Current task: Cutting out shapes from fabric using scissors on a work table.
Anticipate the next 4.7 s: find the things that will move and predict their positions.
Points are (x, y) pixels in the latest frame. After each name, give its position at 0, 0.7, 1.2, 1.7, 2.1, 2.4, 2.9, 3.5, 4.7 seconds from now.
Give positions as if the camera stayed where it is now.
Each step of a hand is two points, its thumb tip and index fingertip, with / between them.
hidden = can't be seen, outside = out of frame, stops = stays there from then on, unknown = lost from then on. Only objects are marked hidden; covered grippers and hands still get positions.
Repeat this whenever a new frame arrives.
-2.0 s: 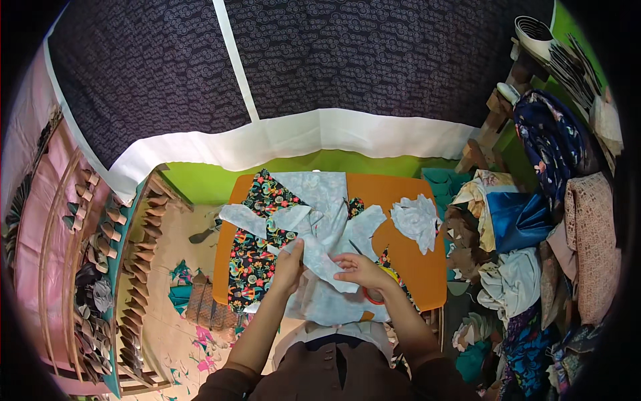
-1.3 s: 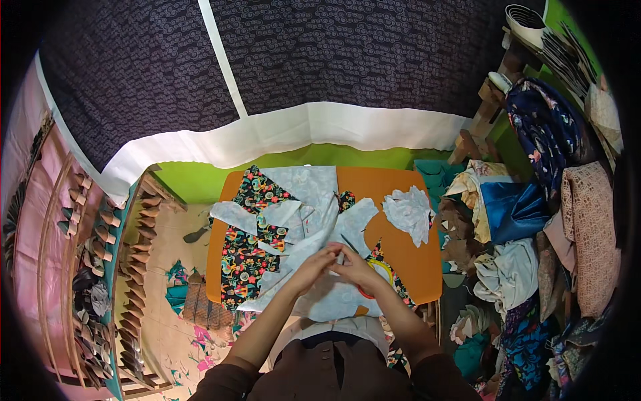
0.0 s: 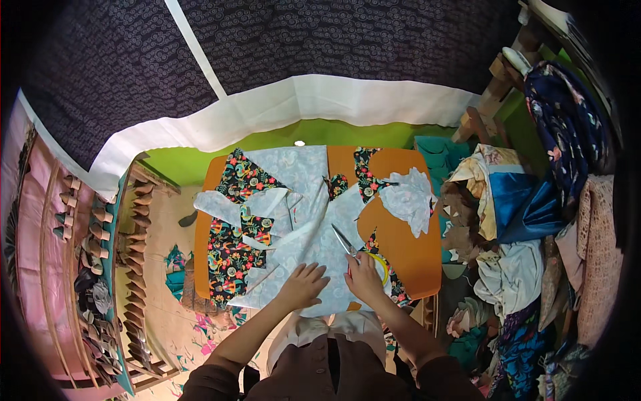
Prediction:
scissors with red and yellow handles: (357, 257) (361, 252) (370, 245) (361, 255) (364, 258) (359, 262) (367, 253) (349, 283) (350, 291)
left hand: (321, 291)/(326, 277) (314, 268)/(317, 263) (283, 235)/(275, 235) (308, 257)/(289, 255) (300, 257)/(301, 257) (304, 257)/(307, 250) (322, 269)/(322, 270) (324, 252)/(321, 238) (327, 279)/(319, 258)
right hand: (350, 273)/(351, 257) (363, 266)/(370, 248) (366, 262)/(370, 247) (357, 269)/(362, 256) (359, 272)/(363, 260) (353, 267)/(352, 266) (358, 265)/(361, 254) (349, 303)/(343, 288) (353, 308)/(338, 287)

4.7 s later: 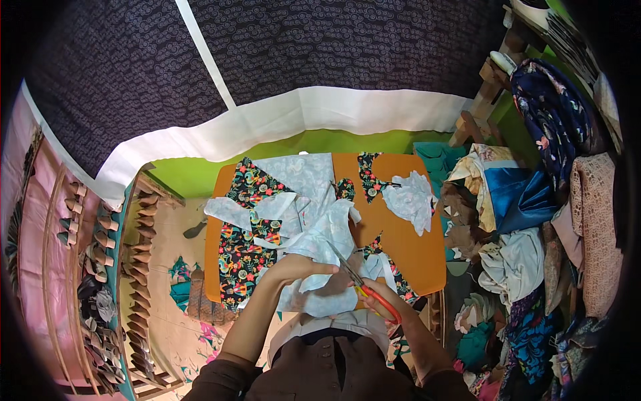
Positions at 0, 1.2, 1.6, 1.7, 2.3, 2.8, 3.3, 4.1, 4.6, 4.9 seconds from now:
left hand: (339, 272)/(329, 255) (335, 278)/(330, 246) (337, 285)/(335, 252) (337, 284)/(335, 257) (335, 256)/(333, 258) (325, 252)/(321, 238) (343, 272)/(327, 235) (336, 289)/(335, 256) (331, 288)/(334, 261) (331, 253)/(331, 248)
right hand: (365, 299)/(349, 282) (369, 305)/(360, 299) (373, 300)/(352, 293) (371, 309)/(352, 296) (371, 306)/(359, 293) (364, 308)/(354, 298) (366, 313)/(348, 295) (372, 306)/(348, 297) (371, 302)/(349, 295) (358, 303)/(351, 290)

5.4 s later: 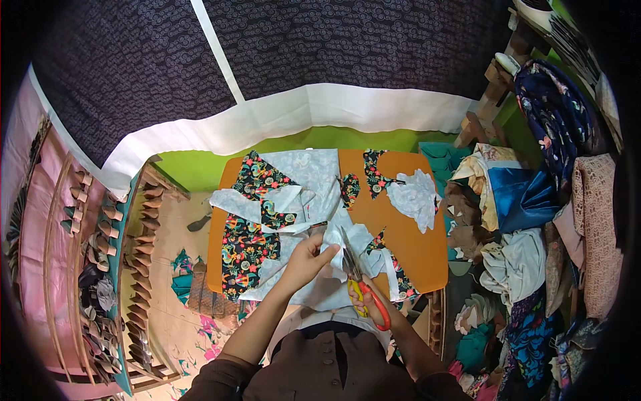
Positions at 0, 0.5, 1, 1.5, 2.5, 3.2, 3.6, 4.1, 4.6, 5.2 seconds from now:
scissors with red and yellow handles: (359, 280) (355, 277) (354, 279) (352, 280) (362, 254) (414, 200) (420, 196) (432, 166) (415, 182) (429, 166)
small pale blue fabric cutout: (334, 249) (330, 251) (321, 263) (319, 265) (337, 269) (392, 241) (392, 228) (413, 191) (412, 207) (429, 207)
left hand: (338, 246)/(332, 253) (336, 250)/(324, 255) (329, 245)/(328, 249) (328, 248)/(323, 259) (341, 250)/(341, 250) (389, 250)/(383, 266) (383, 216)/(389, 228) (349, 208)/(326, 193) (405, 207)/(404, 201) (434, 208)/(434, 210)
right hand: (366, 295)/(349, 283) (361, 287)/(344, 280) (354, 293)/(344, 279) (354, 289)/(340, 286) (349, 269)/(350, 253) (399, 217)/(398, 199) (407, 218)/(404, 196) (428, 191)/(419, 168) (424, 207)/(410, 185) (428, 186)/(425, 164)

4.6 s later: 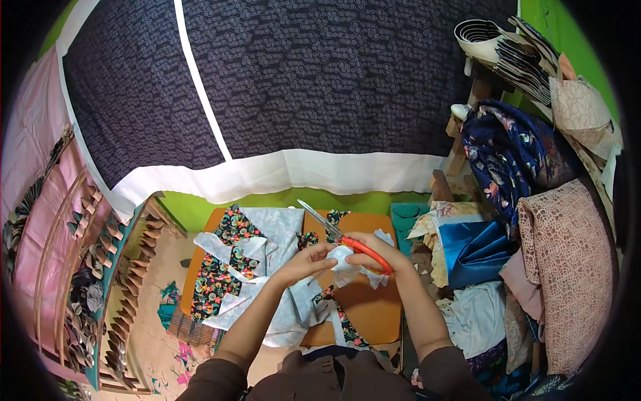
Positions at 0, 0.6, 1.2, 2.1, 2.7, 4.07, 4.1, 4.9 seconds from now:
scissors with red and yellow handles: (345, 240) (364, 226) (372, 280) (367, 288) (367, 288) (380, 298) stops
small pale blue fabric cutout: (342, 262) (359, 262) (324, 229) (338, 248) (327, 240) (335, 244) (335, 244) (341, 251)
left hand: (334, 261)/(338, 256) (358, 262)/(362, 265) (336, 240)/(326, 225) (348, 256)/(302, 228) (342, 252)/(292, 223) (352, 272)/(303, 215) (352, 273)/(305, 216) (354, 278)/(308, 218)
right hand: (349, 262)/(341, 242) (360, 244)/(362, 224) (368, 297)/(360, 270) (358, 305)/(353, 276) (365, 305)/(355, 283) (378, 308)/(363, 297) (378, 306)/(363, 298) (376, 308)/(368, 300)

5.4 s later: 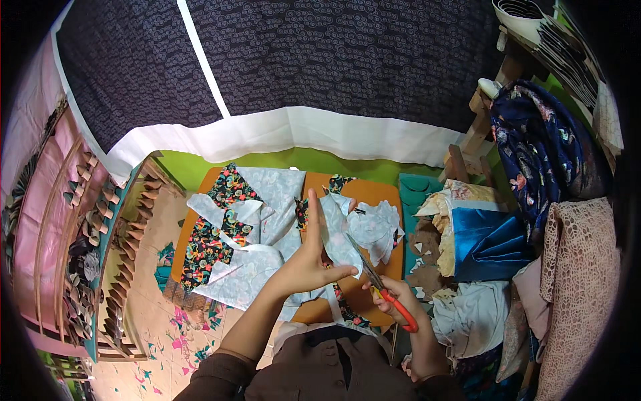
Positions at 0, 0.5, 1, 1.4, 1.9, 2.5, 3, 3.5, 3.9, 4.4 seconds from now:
small pale blue fabric cutout: (339, 235) (336, 238) (338, 244) (332, 244) (340, 256) (340, 257) (338, 257) (346, 248) stops
left hand: (355, 271)/(309, 191) (346, 258)/(298, 194) (350, 266)/(304, 193) (345, 267)/(302, 197) (353, 280)/(314, 200) (353, 281)/(317, 200) (347, 277)/(318, 199) (342, 249)/(340, 249) (346, 253)/(342, 252) (354, 256)/(344, 265)
right hand: (380, 309)/(367, 289) (368, 311)/(365, 286) (377, 301)/(365, 292) (384, 317)/(367, 296) (374, 323)/(361, 290) (374, 316)/(362, 302) (373, 318)/(362, 300) (373, 310)/(363, 288) (375, 303)/(363, 284) (369, 299)/(358, 282)

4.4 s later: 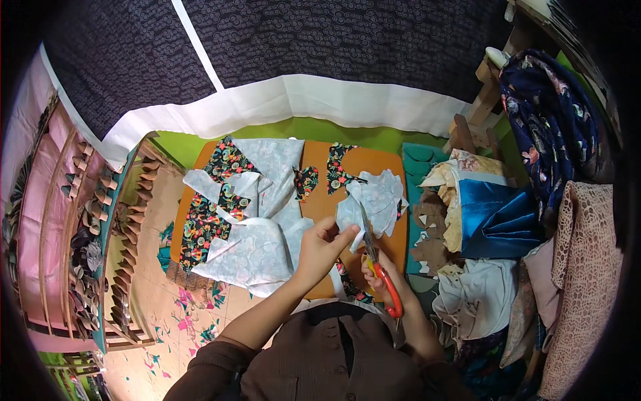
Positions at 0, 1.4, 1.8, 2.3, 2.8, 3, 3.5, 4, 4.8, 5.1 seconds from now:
scissors with red and yellow handles: (375, 262) (363, 261) (365, 258) (364, 256) (363, 256) (359, 259) stops
small pale blue fabric cutout: (351, 219) (330, 213) (339, 210) (341, 209) (342, 205) (332, 212) (330, 217) (319, 216) (330, 215) (330, 215)
left hand: (355, 228)/(345, 238) (335, 208)/(334, 206) (346, 216)/(345, 220) (349, 216)/(349, 217) (335, 209)/(335, 207) (329, 210)/(327, 209) (322, 204)/(325, 206) (303, 214)/(305, 216) (334, 222)/(325, 234) (335, 221)/(328, 227)
right hand: (372, 275)/(361, 256) (356, 278)/(351, 254) (359, 275)/(353, 254) (356, 272)/(351, 253) (356, 272)/(353, 260) (352, 276)/(352, 264) (346, 280)/(357, 269) (348, 281)/(349, 268) (347, 279)/(348, 260) (350, 278)/(348, 258)

